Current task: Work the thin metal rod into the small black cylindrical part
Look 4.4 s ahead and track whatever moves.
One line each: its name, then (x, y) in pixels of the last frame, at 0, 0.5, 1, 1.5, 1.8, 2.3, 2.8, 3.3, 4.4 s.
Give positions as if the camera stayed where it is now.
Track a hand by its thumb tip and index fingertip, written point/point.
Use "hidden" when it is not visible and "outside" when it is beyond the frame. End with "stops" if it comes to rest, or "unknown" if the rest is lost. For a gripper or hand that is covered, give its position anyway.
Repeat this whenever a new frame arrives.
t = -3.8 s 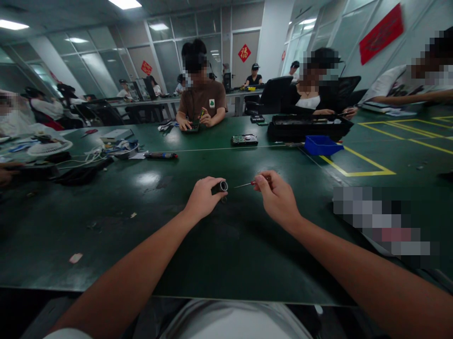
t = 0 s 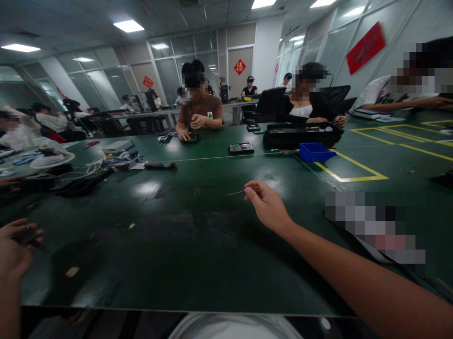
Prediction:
small black cylindrical part with silver rim: (26, 236) (97, 203) (215, 191) (223, 198) (224, 199) stops
thin metal rod with red handle: (242, 191) (240, 195) (248, 202) (243, 192) (243, 194) (243, 197) (244, 198) (247, 193) (243, 196)
left hand: (40, 227)/(29, 227) (117, 200)/(110, 197) (223, 199)/(224, 189) (227, 204)/(230, 193) (228, 205)/(231, 192) stops
right hand: (246, 188)/(243, 188) (242, 191)/(242, 191) (250, 187)/(251, 195) (253, 186)/(250, 185) (247, 189)/(250, 194) (246, 193)/(244, 198) (248, 191)/(241, 191) (256, 179)/(254, 185) (246, 190)/(250, 194)

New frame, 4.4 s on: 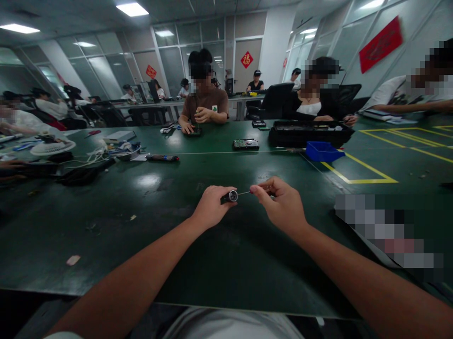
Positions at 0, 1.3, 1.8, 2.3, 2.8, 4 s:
small black cylindrical part with silver rim: (230, 197) (230, 197) (229, 196) (229, 196) (226, 191) (174, 179)
left hand: (235, 203)/(238, 190) (235, 203)/(239, 191) (234, 202)/(238, 190) (233, 203)/(237, 191) (229, 196)/(232, 184) (180, 168)/(181, 171)
right hand: (253, 186)/(257, 191) (262, 176)/(260, 183) (265, 178)/(261, 182) (259, 184)/(257, 185) stops

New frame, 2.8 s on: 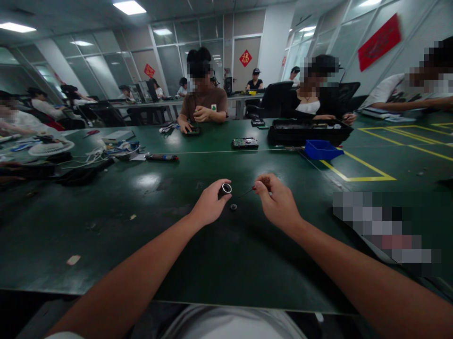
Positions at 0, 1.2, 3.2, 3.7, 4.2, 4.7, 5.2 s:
small black cylindrical part with silver rim: (225, 190) (173, 178) (36, 228) (37, 229) (54, 218) (173, 181) (231, 189)
thin metal rod with red handle: (252, 189) (253, 189) (249, 191) (249, 191) (249, 190) (249, 190) (248, 201)
left hand: (229, 195)/(231, 183) (179, 167)/(180, 170) (45, 223)/(38, 215) (47, 224)/(43, 214) (62, 215)/(59, 205) (184, 188)/(180, 175) (235, 197)/(238, 185)
right hand: (257, 182)/(254, 185) (256, 182)/(253, 185) (253, 183)/(250, 186) (253, 184)/(250, 186) (252, 184)/(249, 187) (252, 185)/(249, 186) (247, 188)/(251, 195)

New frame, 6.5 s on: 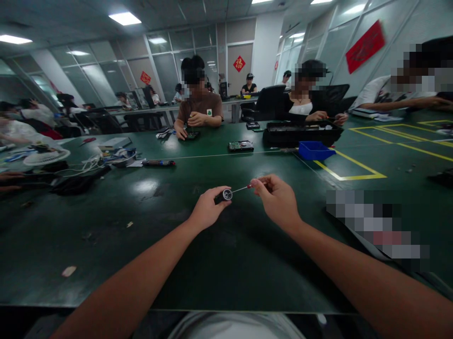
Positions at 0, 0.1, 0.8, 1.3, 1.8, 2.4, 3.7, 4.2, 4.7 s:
right hand: (252, 180)/(253, 186) (251, 180)/(253, 188) (250, 180)/(257, 193) (247, 190)/(245, 191) (251, 187)/(245, 181) (257, 177)/(255, 183) (251, 184)/(245, 194) (250, 186)/(245, 189) (257, 176)/(255, 184)

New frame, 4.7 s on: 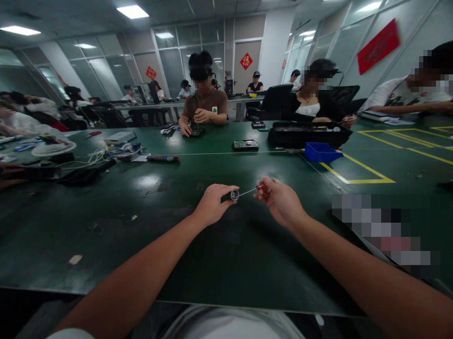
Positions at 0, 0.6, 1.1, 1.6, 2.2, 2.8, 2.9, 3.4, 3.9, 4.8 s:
right hand: (263, 175)/(261, 183) (255, 182)/(259, 190) (256, 185)/(250, 190) (258, 181)/(249, 189) (258, 183)/(255, 179) (266, 174)/(264, 180) (265, 175)/(262, 180) (254, 184)/(259, 191) (256, 183)/(253, 190) (265, 173)/(263, 181)

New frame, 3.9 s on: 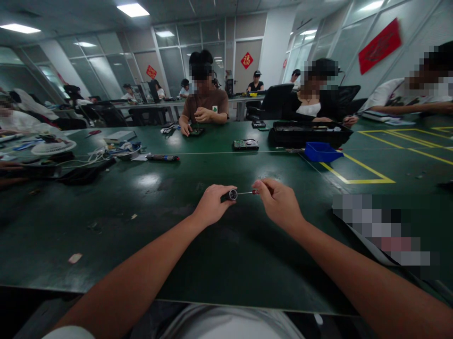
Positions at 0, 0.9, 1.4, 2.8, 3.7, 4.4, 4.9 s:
right hand: (256, 182)/(252, 189) (265, 172)/(262, 181) (258, 182)/(255, 185) stops

